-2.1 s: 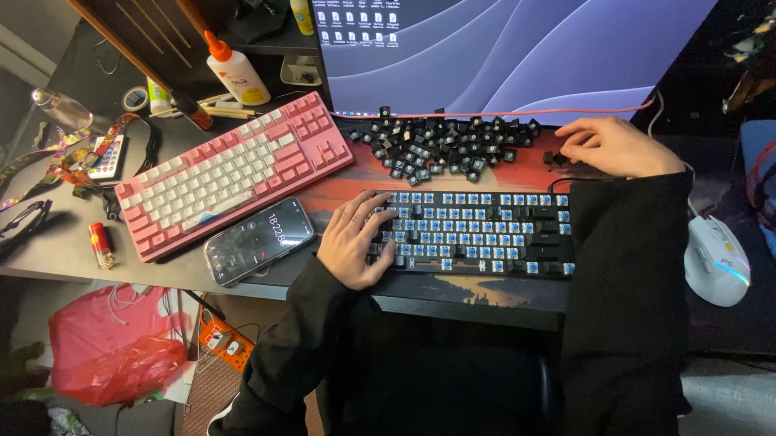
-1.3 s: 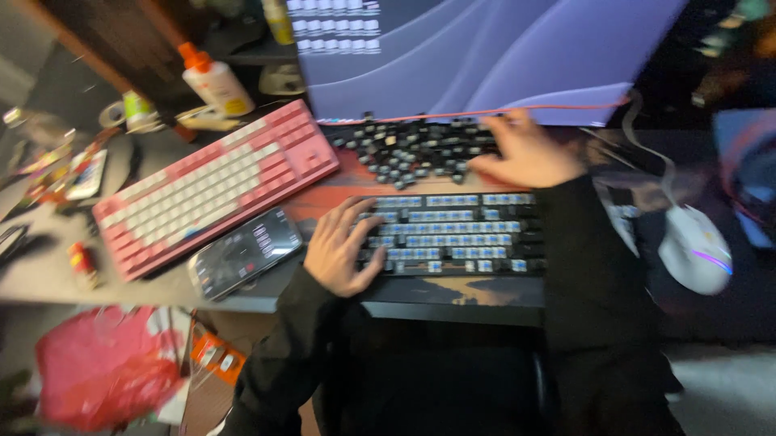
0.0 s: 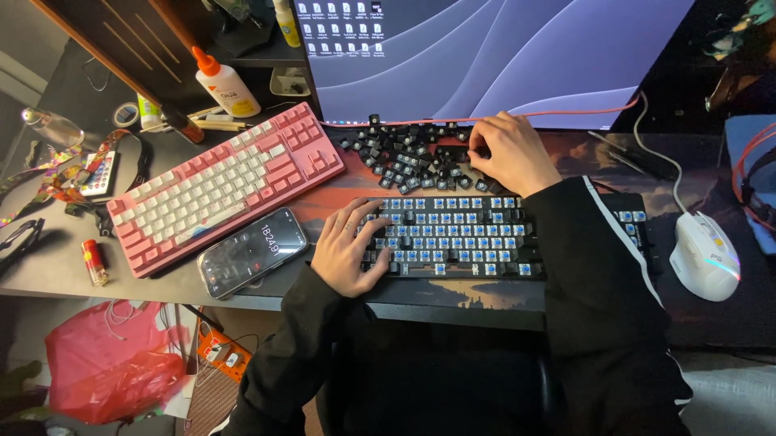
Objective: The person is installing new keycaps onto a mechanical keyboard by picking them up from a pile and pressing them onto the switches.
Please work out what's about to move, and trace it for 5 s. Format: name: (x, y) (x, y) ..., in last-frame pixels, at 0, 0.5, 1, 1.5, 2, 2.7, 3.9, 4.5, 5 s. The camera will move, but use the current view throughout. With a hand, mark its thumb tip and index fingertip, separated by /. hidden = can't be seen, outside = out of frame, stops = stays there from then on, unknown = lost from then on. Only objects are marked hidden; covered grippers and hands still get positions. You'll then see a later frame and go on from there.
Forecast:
long black spacebar keycap: (453, 151) (462, 133) (445, 229) (421, 273) (434, 271) (441, 269) (438, 270) stops
left hand: (389, 249)/(389, 224) (389, 249)/(388, 225) (379, 243)/(383, 228) (394, 276)/(401, 269) (418, 281)/(416, 264) (406, 271)/(418, 261) (408, 284)/(409, 266) (394, 284)/(394, 265) (399, 281)/(400, 270)
right hand: (468, 154)/(476, 149) (479, 147)/(477, 133) (452, 234)/(446, 220) (441, 281)/(432, 270) (463, 288)/(443, 263) (481, 287)/(469, 266) (481, 285)/(473, 266) (498, 272)/(495, 254) (488, 278)/(479, 264)

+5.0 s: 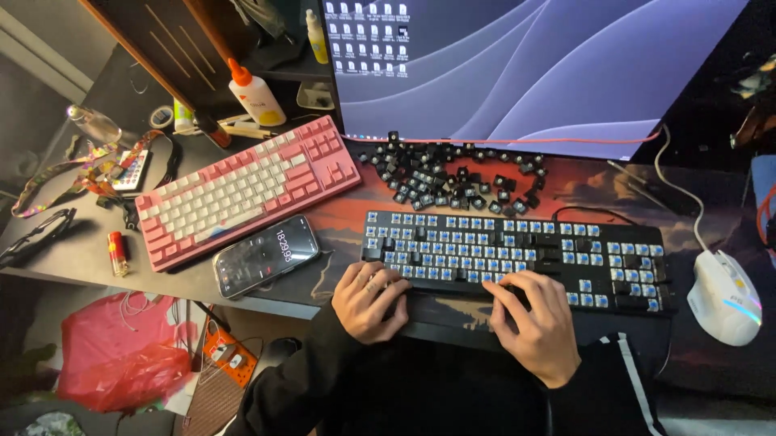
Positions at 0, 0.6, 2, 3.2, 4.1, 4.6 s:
right hand: (497, 299)/(489, 284) (489, 305)/(489, 286) stops

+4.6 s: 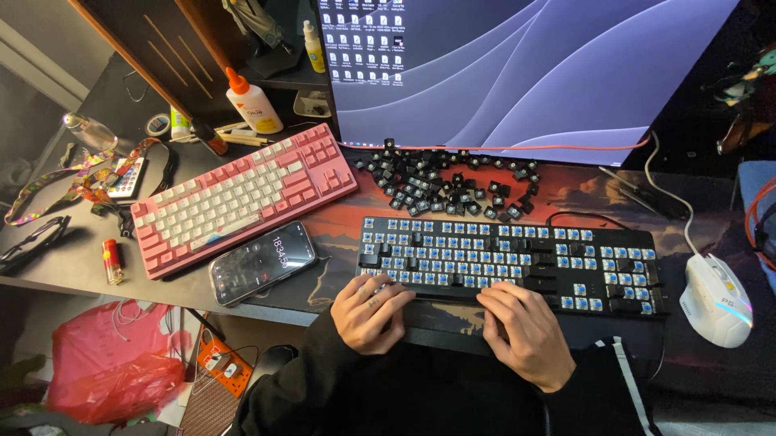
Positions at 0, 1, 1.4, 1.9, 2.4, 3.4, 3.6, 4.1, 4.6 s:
left hand: (398, 308)/(411, 293) (399, 311)/(412, 293) (402, 312)/(414, 293) (400, 312)/(414, 293) (402, 314)/(413, 293) (409, 303)/(413, 277) (412, 305)/(414, 277) stops
right hand: (484, 315)/(482, 296) (483, 314)/(483, 292) (484, 313)/(479, 295) (484, 313)/(479, 296) (483, 313)/(483, 293) (480, 307)/(480, 289) (496, 272)/(489, 265) (522, 214)/(496, 220) (577, 198)/(552, 216)

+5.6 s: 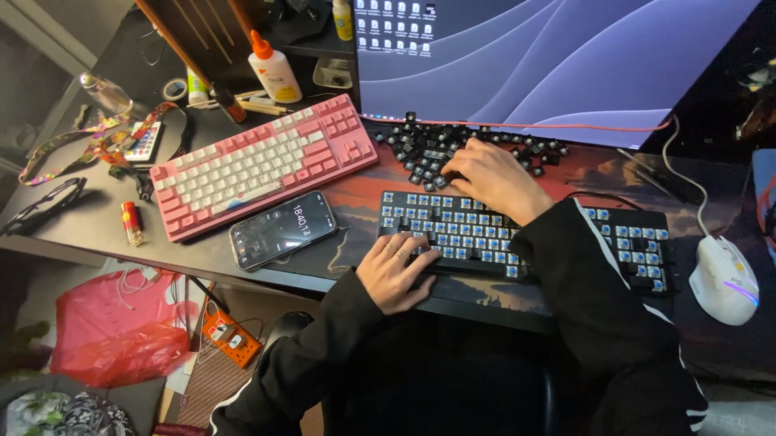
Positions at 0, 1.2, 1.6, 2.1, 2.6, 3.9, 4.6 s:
small black keycap: (447, 177) (558, 252) (550, 272) (545, 272) (548, 271) hidden hidden
right hand: (453, 184)/(448, 172) (556, 265)/(550, 240) (544, 280)/(553, 262) (540, 282)/(544, 273) (522, 214)/(511, 208) (494, 178)/(487, 169) (435, 155)/(443, 152)

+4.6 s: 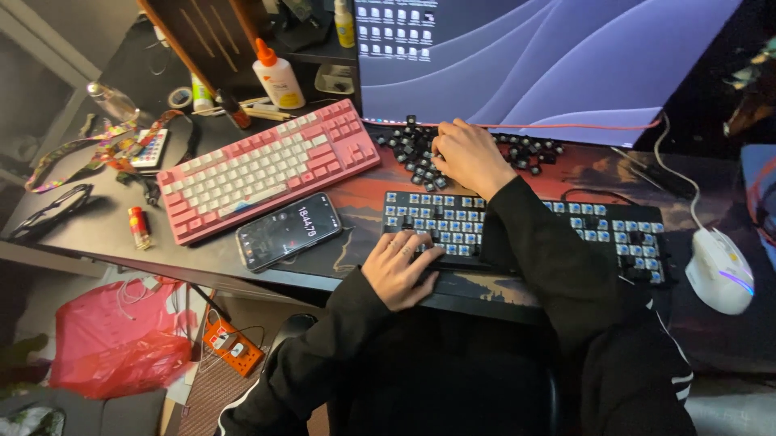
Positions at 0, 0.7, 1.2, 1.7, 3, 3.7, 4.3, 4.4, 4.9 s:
wide black keycap: hidden (436, 156) (440, 171) (392, 232) (394, 231) (394, 231) hidden hidden hidden
small black keycap: hidden hidden hidden hidden hidden (393, 140) (423, 208) (418, 219) (413, 223)
left hand: (436, 270)/(439, 249) (437, 272)/(441, 252) (438, 271)/(441, 249) (347, 222)/(360, 233) (389, 238)/(394, 218) (396, 236)/(399, 225) (397, 241)/(403, 224) (398, 241)/(404, 223) (398, 243)/(410, 225)
right hand: (435, 157)/(443, 154) (438, 160)/(439, 156) (449, 191)/(435, 148) (399, 242)/(397, 234) (450, 157)/(446, 153) (395, 139)/(405, 144) (427, 216)/(428, 209) (426, 224)/(428, 216) (420, 226)/(426, 223)

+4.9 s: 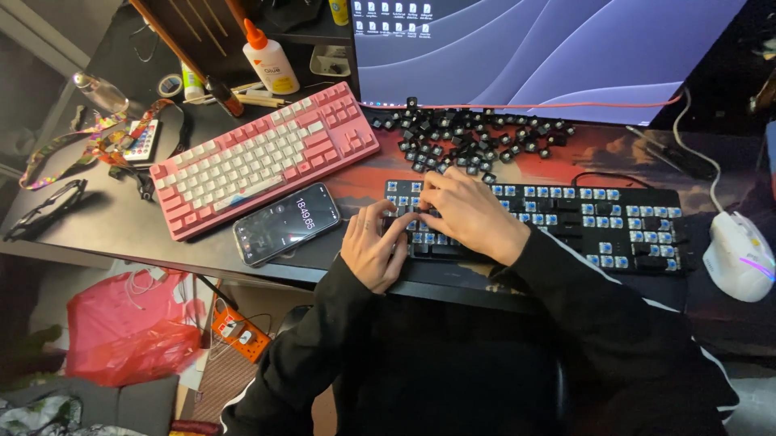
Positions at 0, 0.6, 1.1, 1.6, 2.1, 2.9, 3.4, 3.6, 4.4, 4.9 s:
small black keycap: hidden (499, 136) (470, 148) (436, 187) (490, 194) (664, 232) (649, 224) hidden hidden hidden
small black keycap: hidden hidden hidden hidden hidden hidden hidden hidden (518, 155) (557, 173)
right hand: (423, 215)/(430, 212) (498, 143)/(499, 134) (477, 158)/(469, 138) (437, 198)/(433, 181) (492, 201)/(485, 185) (664, 238)/(672, 230) (643, 239)/(644, 241) (638, 234)/(652, 246) (518, 168)/(515, 138) (547, 192)/(552, 158)

